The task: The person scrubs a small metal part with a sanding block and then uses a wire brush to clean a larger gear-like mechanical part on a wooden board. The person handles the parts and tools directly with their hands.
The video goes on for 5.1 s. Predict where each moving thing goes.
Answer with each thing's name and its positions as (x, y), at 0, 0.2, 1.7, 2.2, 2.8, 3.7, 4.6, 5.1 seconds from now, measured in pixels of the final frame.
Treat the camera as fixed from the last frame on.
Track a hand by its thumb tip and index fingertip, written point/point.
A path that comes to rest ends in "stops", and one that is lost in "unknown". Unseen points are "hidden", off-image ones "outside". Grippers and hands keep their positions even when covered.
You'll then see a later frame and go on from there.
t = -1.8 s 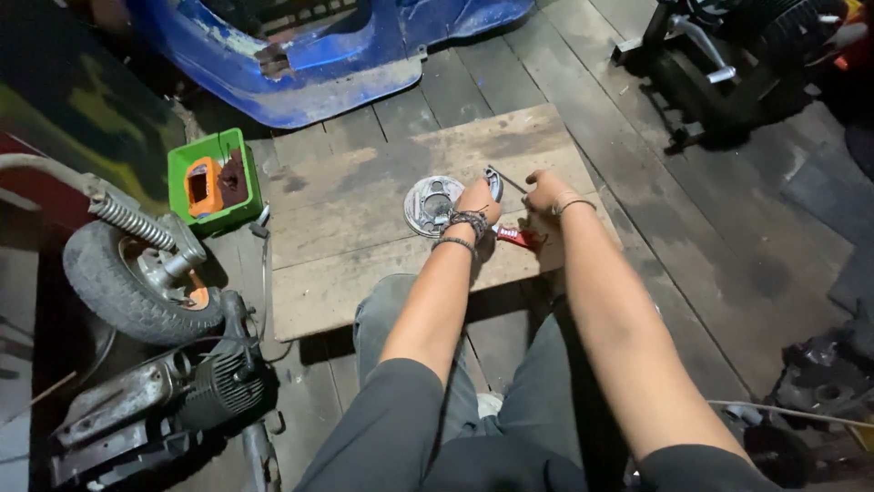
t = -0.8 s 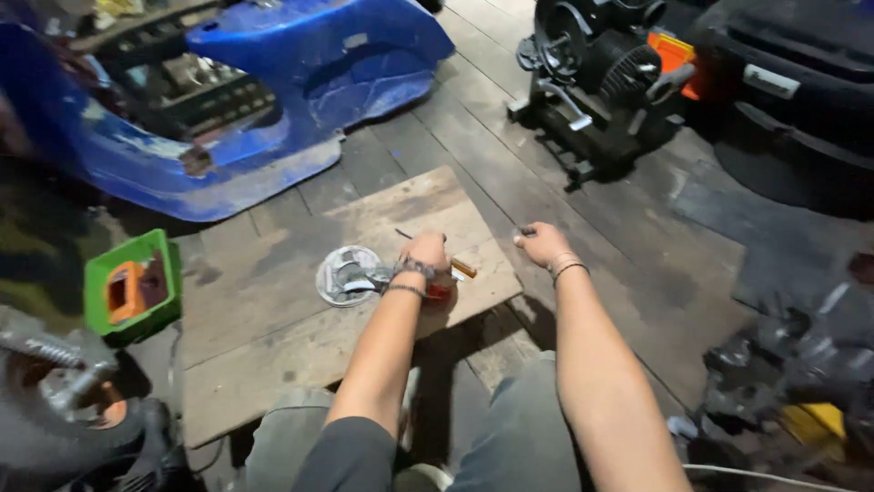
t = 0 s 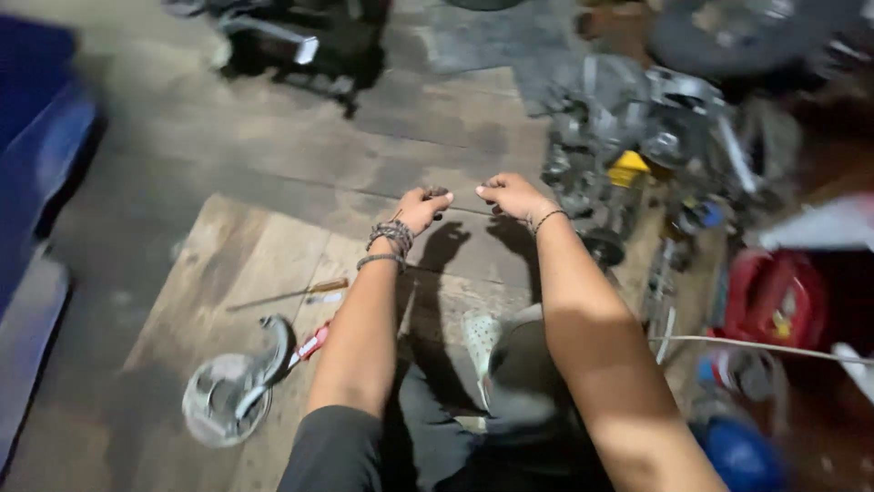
metal gear cluster on a shaft: (601, 247) (601, 247) (601, 247) (601, 247) (601, 247) (601, 247) (615, 234) (622, 233)
left hand: (452, 198)/(441, 196) (484, 190)/(470, 185) (581, 241)/(557, 229) (571, 242)/(547, 232) (566, 243)/(539, 222) (564, 242)/(534, 220) (533, 218)/(507, 210) (531, 220)/(505, 219)
right hand: (477, 191)/(486, 190) (522, 194)/(533, 194) (706, 282)/(696, 281) (682, 282)/(675, 281) (672, 284)/(667, 287) (656, 256)/(651, 259) (602, 249)/(607, 258) (605, 245)/(607, 256)

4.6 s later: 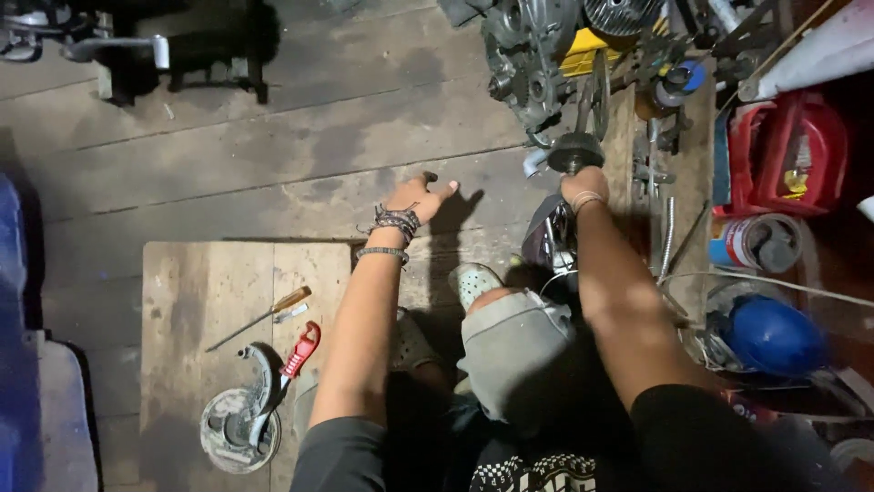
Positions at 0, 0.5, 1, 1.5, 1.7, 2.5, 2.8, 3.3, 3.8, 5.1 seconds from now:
metal gear cluster on a shaft: (575, 153) (580, 152) (581, 149) (577, 159) (576, 173) (493, 178) (329, 179) outside outside outside
left hand: (458, 185)/(434, 179) (460, 185)/(438, 187) (429, 194)/(408, 196) (423, 197)/(399, 196) (417, 203)/(393, 199) (335, 212)/(323, 197) (121, 287)/(137, 247) outside outside outside
right hand: (565, 175)/(574, 182) (565, 172)/(572, 182) (571, 159)/(577, 174) (571, 167)/(568, 185) (573, 178)/(572, 194) (496, 198)/(492, 218) (346, 216)/(354, 232) (54, 491)/(120, 487) outside outside

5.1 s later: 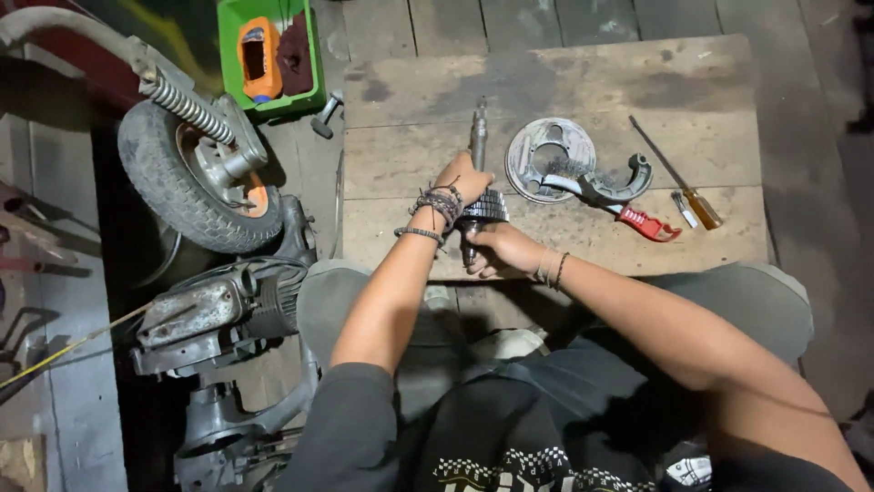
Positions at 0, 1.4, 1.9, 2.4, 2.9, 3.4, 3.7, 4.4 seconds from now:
metal gear cluster on a shaft: (482, 206) (444, 189) (446, 178) (424, 159) (413, 163) (414, 150) (411, 147) (424, 152)
wire brush with red handle: (610, 208) (586, 217) (544, 131) (469, 147) (470, 128) (444, 134) (441, 131) (503, 128)
left hand: (494, 178)/(471, 160) (440, 161)/(431, 156) (473, 201)/(431, 177) (446, 180)/(403, 143) (423, 143)/(394, 123) (423, 180)/(394, 134) (427, 179)/(390, 130) (436, 178)/(409, 132)
right hand: (465, 238)/(465, 247) (587, 232)/(614, 248) (545, 147)/(555, 156) (471, 164)/(477, 156) (476, 156)/(477, 114) (458, 167)/(449, 130) (450, 173)/(439, 133) (507, 165)/(503, 129)

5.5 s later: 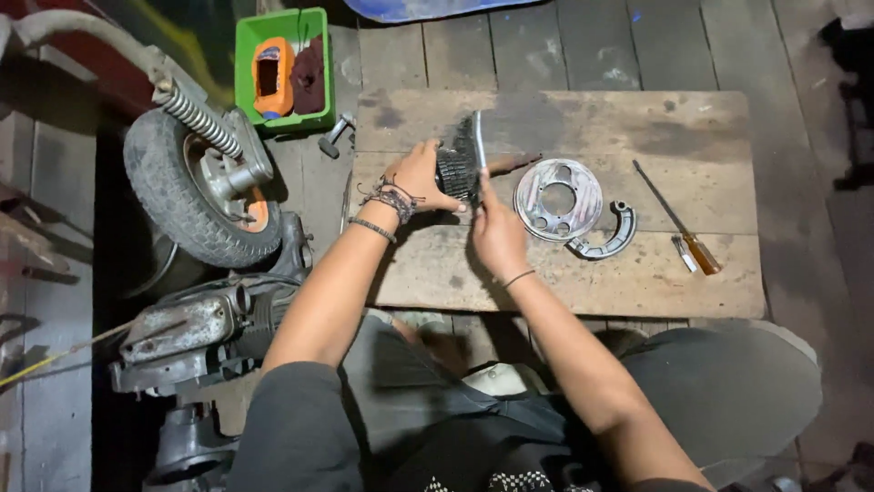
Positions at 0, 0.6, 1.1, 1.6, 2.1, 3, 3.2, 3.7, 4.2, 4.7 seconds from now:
wire brush with red handle: (483, 169) (482, 165) (521, 158) (486, 167) (512, 154) (499, 159) (483, 165) (491, 165) (517, 165) (476, 168)
right hand: (481, 214)/(480, 171) (485, 210)/(480, 169) (526, 196)/(523, 161) (496, 207)/(487, 175) (519, 198)/(514, 155) (504, 212)/(497, 158) (490, 223)/(483, 166) (497, 220)/(486, 173) (517, 210)/(510, 174) (483, 216)/(475, 175)

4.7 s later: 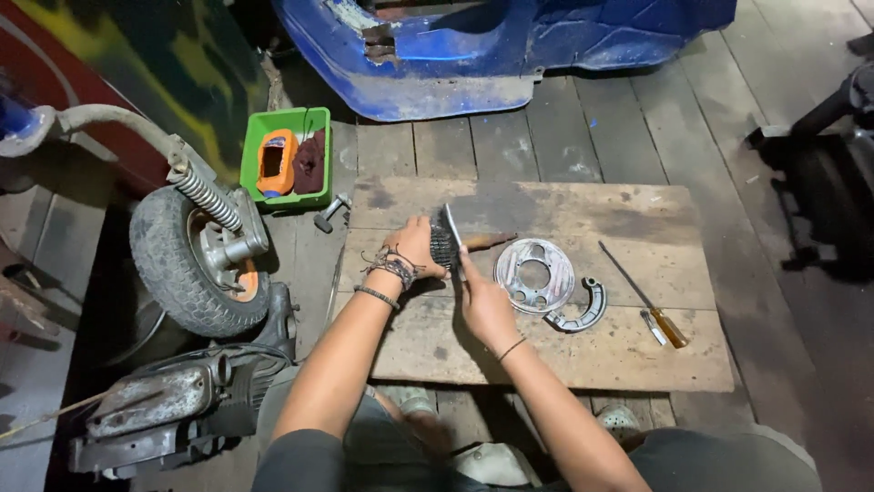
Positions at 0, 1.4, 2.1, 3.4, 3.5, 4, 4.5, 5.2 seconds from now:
wire brush with red handle: (460, 245) (460, 249) (462, 244) (491, 237) (455, 247) (471, 241) (502, 236) (475, 240)
right hand: (466, 288)/(459, 251) (470, 296)/(461, 254) (470, 289)/(461, 245) (494, 279)/(491, 234) (457, 291)/(454, 253) (479, 287)/(471, 244) (505, 277)/(503, 238) (483, 289)/(474, 242)

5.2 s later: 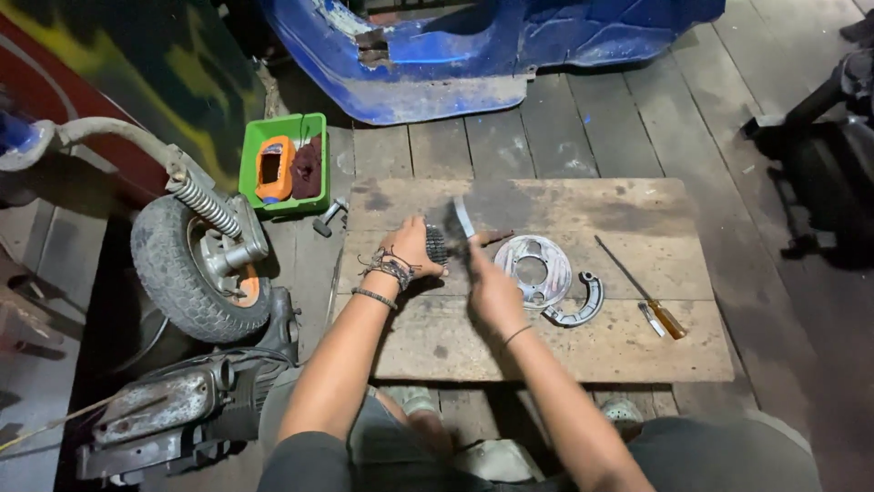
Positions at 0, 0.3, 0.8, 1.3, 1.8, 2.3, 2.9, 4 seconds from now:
wire brush with red handle: (471, 236) (453, 246) (462, 240) (488, 232) (484, 233) (455, 244) (476, 237) (482, 236)
right hand: (481, 284)/(470, 238) (455, 290)/(447, 250) (467, 282)/(462, 245) (493, 271)/(488, 234) (484, 274)/(478, 235) (462, 286)/(452, 249) (484, 282)/(474, 239) (485, 280)/(481, 237)

